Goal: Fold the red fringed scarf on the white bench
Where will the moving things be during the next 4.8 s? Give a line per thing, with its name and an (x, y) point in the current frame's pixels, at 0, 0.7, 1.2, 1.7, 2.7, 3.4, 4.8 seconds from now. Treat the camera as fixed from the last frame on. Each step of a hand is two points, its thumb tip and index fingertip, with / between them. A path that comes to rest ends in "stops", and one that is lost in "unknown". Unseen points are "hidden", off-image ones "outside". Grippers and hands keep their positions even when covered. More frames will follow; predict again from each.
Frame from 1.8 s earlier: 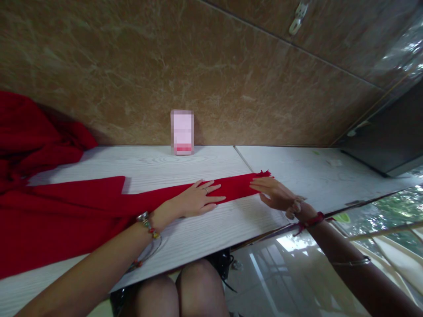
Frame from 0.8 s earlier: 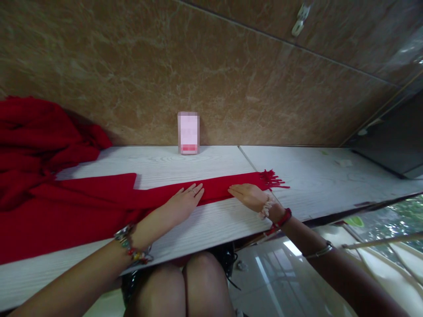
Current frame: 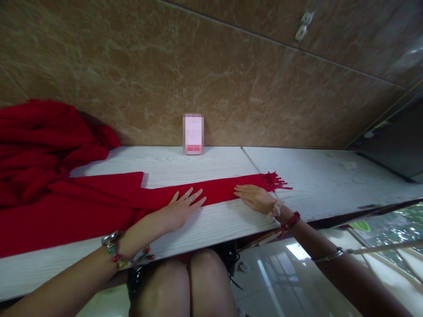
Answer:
left hand: (178, 212)/(204, 201) (205, 199)/(206, 188) (228, 192)/(227, 180) (231, 194)/(232, 184) (225, 191)/(227, 181) (227, 193)/(230, 183) (226, 194)/(222, 181)
right hand: (240, 197)/(231, 194) (258, 184)/(253, 176) (244, 188)/(240, 178) (276, 178)/(273, 174) (269, 188)/(260, 183) (265, 179)/(258, 172) (245, 184)/(238, 176)

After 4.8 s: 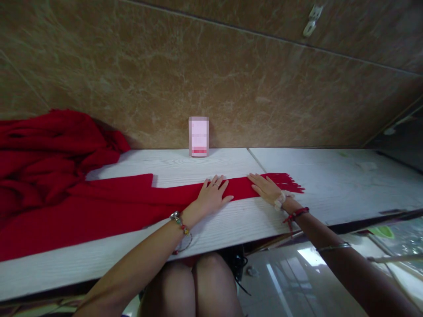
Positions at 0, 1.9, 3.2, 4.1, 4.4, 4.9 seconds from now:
red fringed scarf: (159, 203) (188, 194) (181, 199) stops
left hand: (232, 197)/(228, 183) (95, 199)/(98, 189) outside (56, 191)/(55, 172) (70, 192)/(75, 176) (11, 197)/(9, 183)
right hand: (252, 186)/(245, 178) (194, 200)/(184, 188) (213, 201)/(202, 190) (226, 195)/(215, 183) (202, 200)/(193, 183) (203, 199)/(194, 182)

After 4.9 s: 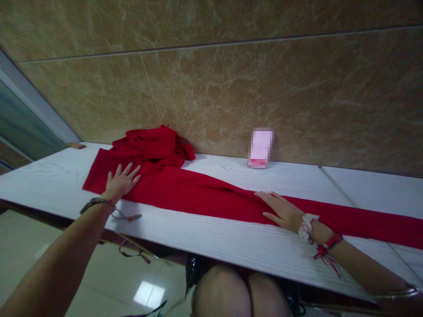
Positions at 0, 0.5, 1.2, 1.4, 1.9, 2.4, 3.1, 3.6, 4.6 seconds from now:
red fringed scarf: (239, 205) (236, 206) (243, 210) (243, 210) (246, 212) (247, 214) (250, 219) (246, 218) (234, 212)
left hand: (140, 175)/(140, 166) (154, 181)/(160, 174) (163, 184)/(168, 175) (177, 184)/(179, 173) (171, 188)/(172, 191) (163, 206)/(172, 206) (215, 223)/(231, 219) (221, 226)/(236, 225) (316, 251)/(328, 242)
right hand: (262, 213)/(253, 193) (270, 216)/(261, 198) (303, 222)/(290, 201) (301, 221)/(288, 200) (313, 212)/(295, 206) (324, 228)/(296, 216) (330, 244)/(304, 235) (368, 245)/(335, 229) (343, 232)/(334, 212)

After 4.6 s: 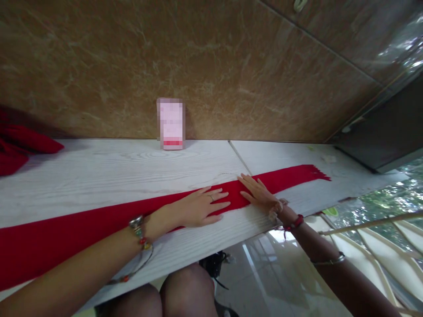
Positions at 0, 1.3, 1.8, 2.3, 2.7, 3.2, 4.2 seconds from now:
red fringed scarf: (142, 212) (147, 207) (148, 206) (151, 204) (147, 206) (145, 208) (149, 205)

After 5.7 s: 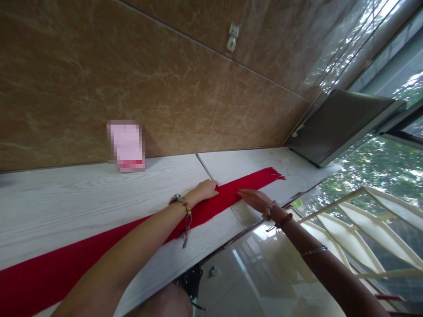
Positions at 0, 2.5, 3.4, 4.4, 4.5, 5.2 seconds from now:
red fringed scarf: (102, 245) (85, 259) (85, 253) (15, 261) (35, 256) outside
left hand: (217, 192)/(217, 190) (218, 184)/(217, 177) outside outside/(13, 260) (19, 258)/(43, 246) (98, 235)/(120, 219)

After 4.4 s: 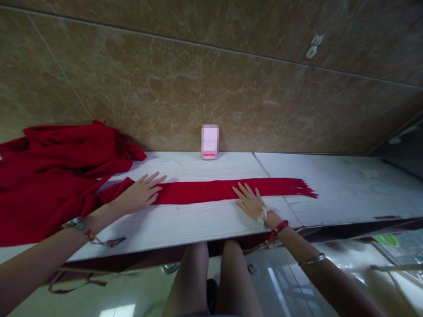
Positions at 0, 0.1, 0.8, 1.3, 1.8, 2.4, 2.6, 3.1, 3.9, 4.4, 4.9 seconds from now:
red fringed scarf: (169, 193) (175, 194) (161, 188) (166, 186) (169, 185) (166, 185) (166, 186) (167, 192) (172, 189) stops
left hand: (159, 194)/(165, 193) (172, 192)/(175, 191) (197, 193)/(206, 188) (196, 192)/(205, 187) (195, 195)/(206, 188) (194, 197)/(207, 190) (199, 193)/(208, 188) (247, 181)/(246, 180) (252, 177)/(252, 179) (254, 177)/(256, 175) (253, 174)/(258, 174)
right hand: (236, 201)/(233, 189) (234, 200)/(231, 189) (234, 196)/(235, 185) (234, 197)/(234, 185) (235, 200)/(233, 189) (239, 200)/(236, 189) (256, 198)/(250, 190) (264, 193)/(258, 191) (260, 190)/(257, 187) (261, 188)/(253, 184) (265, 189)/(253, 184)

